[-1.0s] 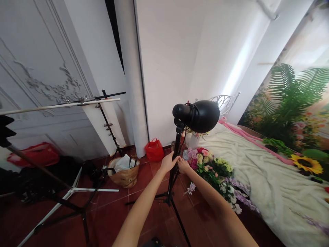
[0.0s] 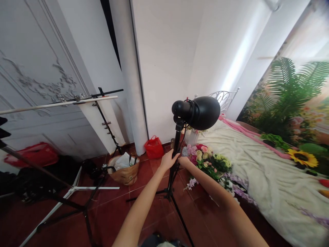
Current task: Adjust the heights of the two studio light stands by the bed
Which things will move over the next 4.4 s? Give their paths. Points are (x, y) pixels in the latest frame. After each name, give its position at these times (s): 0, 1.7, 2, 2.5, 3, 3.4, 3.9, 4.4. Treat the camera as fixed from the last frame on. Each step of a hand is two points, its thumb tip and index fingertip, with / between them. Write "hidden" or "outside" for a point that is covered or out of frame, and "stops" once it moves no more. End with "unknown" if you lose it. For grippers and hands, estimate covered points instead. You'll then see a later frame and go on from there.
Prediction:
black reflector lamp on stand: (179, 127) (180, 122) (188, 83) (188, 86) (185, 94) stops
left hand: (179, 154)/(176, 153) (177, 162)/(177, 159) (178, 161)/(177, 161) (180, 159)/(178, 160) stops
right hand: (178, 160)/(178, 162) (171, 154)/(171, 153) (173, 134)/(174, 135) (174, 137)/(174, 137) (176, 151)/(176, 144) (181, 160)/(180, 160) stops

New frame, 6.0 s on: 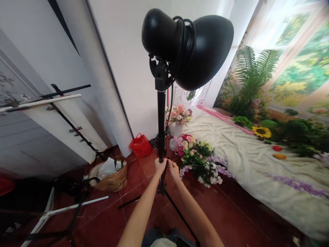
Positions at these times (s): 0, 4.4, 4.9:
black reflector lamp on stand: (161, 88) (174, 112) hidden

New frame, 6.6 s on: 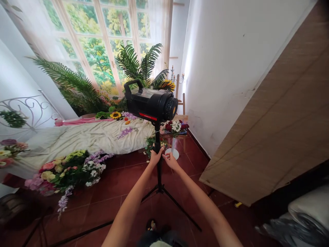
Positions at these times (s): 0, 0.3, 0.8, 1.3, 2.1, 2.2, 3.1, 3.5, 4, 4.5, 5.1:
black ZHEYU LED light on stand: (157, 128) (157, 127) (158, 128) (157, 129) (159, 95) (159, 95) (160, 100) stops
right hand: (163, 157)/(165, 156) (163, 160)/(163, 157) (164, 162)/(169, 155) (150, 150)/(154, 138) (148, 127)/(152, 123) (148, 126)/(152, 123) (161, 151)/(163, 149) (164, 155)/(163, 161) (161, 159)/(163, 162) (165, 158)/(163, 162) (164, 155)/(162, 162)

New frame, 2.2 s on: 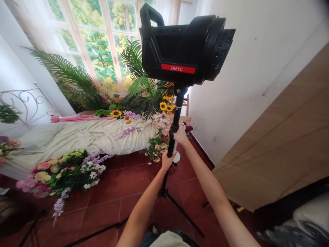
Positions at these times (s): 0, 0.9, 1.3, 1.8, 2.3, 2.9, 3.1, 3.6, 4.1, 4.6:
black ZHEYU LED light on stand: (180, 96) (178, 102) (177, 102) (177, 102) (177, 101) (177, 101) (176, 102) (177, 101) (176, 102) (174, 101)
right hand: (167, 131)/(171, 127) (177, 158)/(178, 155) (178, 161)/(176, 168) (176, 165)/(176, 169) (178, 165)/(177, 169) (178, 162)/(177, 169) (178, 164)/(176, 167) (177, 166)/(178, 167) (179, 162)/(179, 169) (180, 164)/(178, 168)

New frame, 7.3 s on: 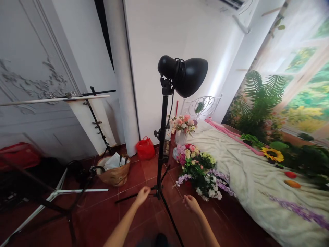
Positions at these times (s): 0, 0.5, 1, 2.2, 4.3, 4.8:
black reflector lamp on stand: (166, 93) (168, 97) (168, 97) (169, 97) (171, 82) (166, 112)
right hand: (183, 196)/(185, 201) (168, 153)/(167, 162) unknown

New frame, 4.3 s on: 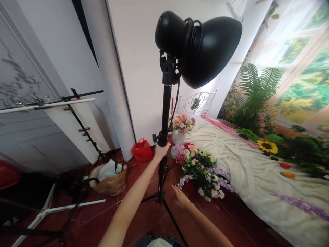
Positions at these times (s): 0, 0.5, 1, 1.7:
black reflector lamp on stand: (168, 81) (165, 116) (164, 131) (165, 132)
left hand: (169, 144)/(168, 145) (169, 156)/(167, 158) (169, 162)/(166, 162) (167, 164)/(166, 165)
right hand: (178, 201)/(173, 185) (169, 179)/(171, 166) (170, 175)/(167, 165) (169, 166)/(167, 164)

